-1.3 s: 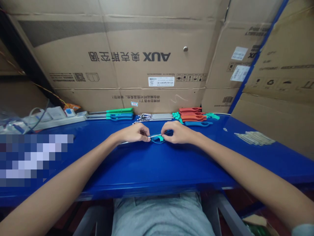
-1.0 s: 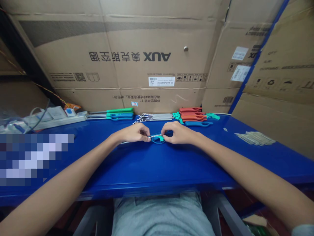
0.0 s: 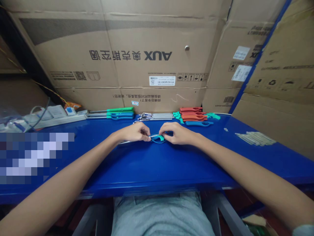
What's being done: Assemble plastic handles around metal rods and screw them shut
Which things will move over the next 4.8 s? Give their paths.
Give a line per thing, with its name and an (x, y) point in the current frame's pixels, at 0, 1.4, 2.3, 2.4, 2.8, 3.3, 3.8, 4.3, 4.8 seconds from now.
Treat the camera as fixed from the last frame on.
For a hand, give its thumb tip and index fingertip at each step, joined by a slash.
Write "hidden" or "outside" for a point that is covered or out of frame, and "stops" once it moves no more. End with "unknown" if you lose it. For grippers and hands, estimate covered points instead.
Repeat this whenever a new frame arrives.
left hand: (151, 141)/(148, 141) (153, 140)/(156, 138) (153, 139)/(157, 137) (153, 139)/(156, 137) (151, 137)/(158, 136) (151, 136)/(157, 136) (151, 136)/(155, 134) (152, 137)/(153, 136) (150, 139)/(151, 138)
right hand: (164, 135)/(160, 137) (166, 137)/(162, 139) (167, 136)/(161, 139) (166, 135)/(161, 139) (167, 135)/(161, 137) (166, 136)/(161, 138) (168, 133)/(162, 135) (166, 134)/(163, 136) (169, 130)/(162, 133)

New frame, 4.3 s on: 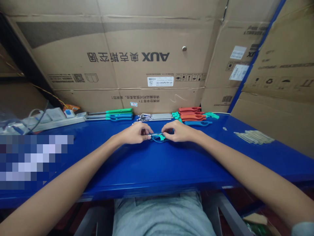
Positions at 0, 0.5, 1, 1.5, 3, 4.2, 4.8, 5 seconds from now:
blue handle half with metal rod and green trigger: (159, 138) (159, 139) (160, 148) (155, 143) (155, 146) stops
blue plastic handle cover half: hidden (165, 132) (157, 136) (158, 133) (161, 132) stops
small clear plastic tube insert: hidden hidden hidden hidden (235, 135) (168, 136) (168, 140) (168, 140)
left hand: (151, 138)/(153, 137) (150, 140)/(150, 139) (146, 147)/(149, 145) (143, 144)/(143, 144) (149, 136)/(147, 138) (156, 145)/(160, 147) stops
right hand: (166, 134)/(162, 137) (168, 131)/(161, 134) (167, 133)/(161, 137) (168, 133)/(166, 135) (237, 135)/(236, 137) (167, 143)/(168, 139) (170, 145)/(169, 143) (170, 145)/(169, 144)

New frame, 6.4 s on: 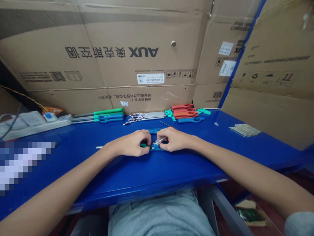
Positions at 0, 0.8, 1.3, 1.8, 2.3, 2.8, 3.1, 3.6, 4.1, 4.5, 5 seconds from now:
small clear plastic tube insert: (160, 141) (158, 142) (157, 142) (157, 142) (157, 143) (156, 144) (156, 144) (156, 139) (158, 138) (157, 138) (156, 136)
left hand: (146, 149)/(149, 148) (148, 149)/(149, 146) (148, 149)/(149, 146) (148, 149)/(148, 146) (148, 148)/(149, 146) (148, 148)/(148, 145) (149, 146)/(148, 144) (147, 144)/(147, 146) stops
right hand: (162, 145)/(162, 144) (158, 145)/(156, 145) (159, 141)/(153, 143) (157, 141)/(152, 144) (154, 143)/(151, 144) (153, 147)/(149, 148) (153, 144)/(152, 146) (156, 145)/(153, 142) (155, 141)/(156, 140) (155, 143)/(156, 141) (155, 134)/(155, 138)

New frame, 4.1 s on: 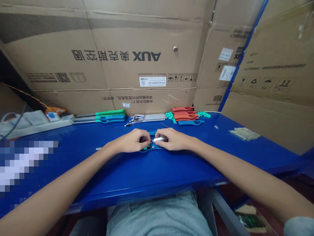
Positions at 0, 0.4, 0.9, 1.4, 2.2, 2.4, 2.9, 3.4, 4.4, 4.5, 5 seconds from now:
right hand: (156, 143)/(157, 141) (156, 144)/(156, 143) (156, 136)/(156, 140) (158, 142)/(157, 140) (156, 144)/(154, 143) stops

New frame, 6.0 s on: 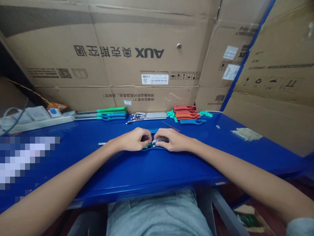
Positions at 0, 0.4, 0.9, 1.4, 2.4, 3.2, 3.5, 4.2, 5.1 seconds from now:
left hand: (150, 143)/(150, 145) (150, 143)/(150, 145) (150, 143)/(150, 145) (150, 143)/(150, 145) (150, 142)/(151, 145) (153, 149)/(152, 144) (153, 149)/(151, 143) stops

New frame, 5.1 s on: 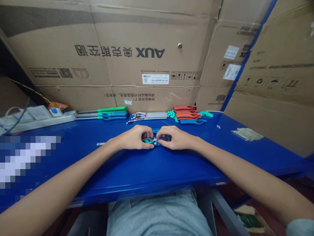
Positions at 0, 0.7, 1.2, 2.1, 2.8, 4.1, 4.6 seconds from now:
blue plastic handle cover half: (155, 130) (155, 130) (155, 130) (155, 130) (155, 130) (157, 114) (151, 118)
left hand: (153, 146)/(152, 140) (155, 142)/(153, 143) (155, 142)/(154, 143) (158, 147)/(158, 141) (144, 130)/(146, 122) (151, 128)/(149, 133) (145, 123)/(144, 116)
right hand: (160, 142)/(157, 141) (160, 143)/(157, 143) (160, 144)/(158, 144) (160, 128)/(157, 128) (161, 133)/(156, 127) (151, 129)/(151, 126) (160, 126)/(160, 130)

